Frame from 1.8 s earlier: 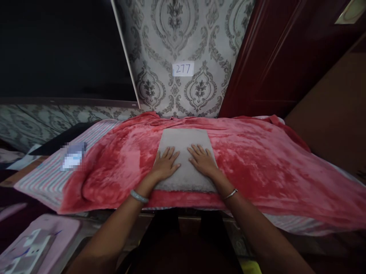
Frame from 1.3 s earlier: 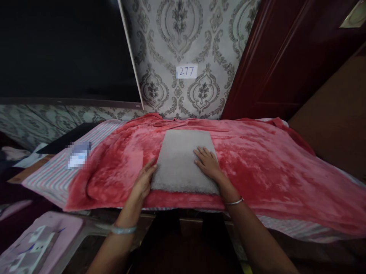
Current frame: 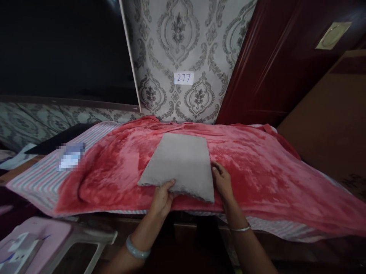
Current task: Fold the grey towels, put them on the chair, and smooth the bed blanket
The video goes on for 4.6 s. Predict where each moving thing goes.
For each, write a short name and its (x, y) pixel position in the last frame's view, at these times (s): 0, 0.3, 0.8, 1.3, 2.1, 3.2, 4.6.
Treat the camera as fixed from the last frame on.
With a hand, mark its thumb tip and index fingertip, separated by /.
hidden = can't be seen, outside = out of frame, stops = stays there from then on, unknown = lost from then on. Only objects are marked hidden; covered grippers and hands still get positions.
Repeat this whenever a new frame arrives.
folded grey towel: (180, 164) (169, 176) (150, 194) (151, 195) (195, 167) (189, 156) (187, 160)
right hand: (213, 168)/(210, 162) (213, 166)/(211, 160) (183, 153)/(182, 156) (182, 158)/(181, 161) (233, 172)/(227, 172) (200, 179)/(201, 180) unknown

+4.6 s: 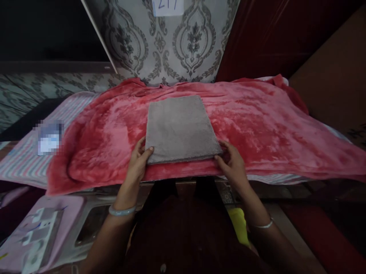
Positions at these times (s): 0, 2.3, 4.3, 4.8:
left hand: (155, 148)/(150, 138) (157, 114)/(156, 106) (153, 135)/(147, 127) (201, 155)/(205, 146)

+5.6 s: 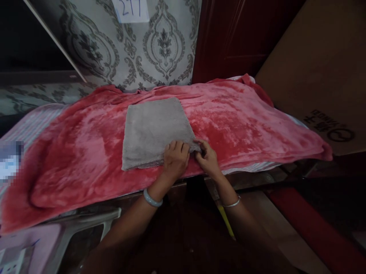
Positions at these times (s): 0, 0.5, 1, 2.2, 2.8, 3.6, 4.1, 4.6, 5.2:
folded grey towel: (157, 132) (158, 133) (158, 133) (157, 134) (157, 134) (157, 134) (157, 133) (163, 136) (163, 139)
left hand: (188, 151)/(187, 150) (190, 155)/(189, 153) (191, 154)/(189, 155) (163, 173)/(165, 156) (132, 171)/(131, 160) (120, 168)/(123, 167) (122, 167)/(125, 165) (126, 174)/(129, 167) (137, 176)/(136, 172)
right hand: (195, 154)/(191, 142) (195, 154)/(191, 141) (195, 153)/(190, 144) (173, 167)/(167, 153) (189, 160)/(188, 147) (194, 152)/(192, 152) (180, 151)/(178, 150) (190, 149)/(191, 146) (182, 149)/(188, 144)

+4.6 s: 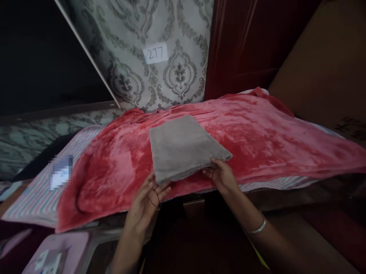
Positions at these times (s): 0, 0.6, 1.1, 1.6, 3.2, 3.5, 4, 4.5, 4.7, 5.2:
folded grey towel: (183, 148) (183, 150) (212, 162) (212, 165) (203, 153) stops
left hand: (154, 180)/(155, 175) (161, 183)/(161, 180) (163, 169)/(166, 166) (181, 130)/(177, 133) unknown
right hand: (209, 159)/(210, 157) (201, 159)/(206, 155) (245, 164)/(246, 160) (246, 166)/(244, 162) (237, 143)/(235, 139) (236, 143)/(235, 140) (236, 141)/(234, 141) (236, 143)/(235, 139) (236, 143)/(236, 139) (239, 145)/(235, 138)

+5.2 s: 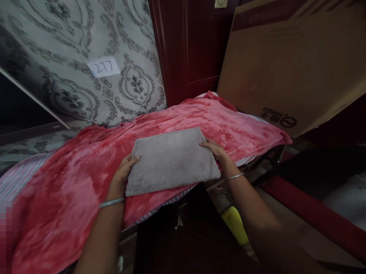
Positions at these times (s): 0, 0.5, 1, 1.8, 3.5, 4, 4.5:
folded grey towel: (171, 160) (175, 159) (185, 162) (187, 181) (330, 153) outside outside
left hand: (143, 159)/(141, 156) (144, 160)/(141, 154) (159, 170)/(156, 163) (164, 194)/(159, 183) (295, 95)/(282, 94) outside outside
right hand: (200, 146)/(197, 140) (201, 135)/(198, 131) (213, 137)/(211, 134) (210, 181)/(203, 179) unknown

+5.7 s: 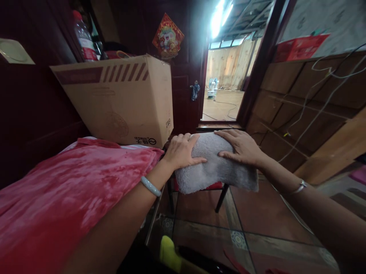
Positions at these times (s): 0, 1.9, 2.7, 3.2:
red plush blanket: (54, 199) (54, 199) outside outside
left hand: (207, 161)/(199, 136) outside unknown
right hand: (217, 155)/(212, 132) (138, 253)/(129, 242) (99, 272)/outside (75, 270)/outside

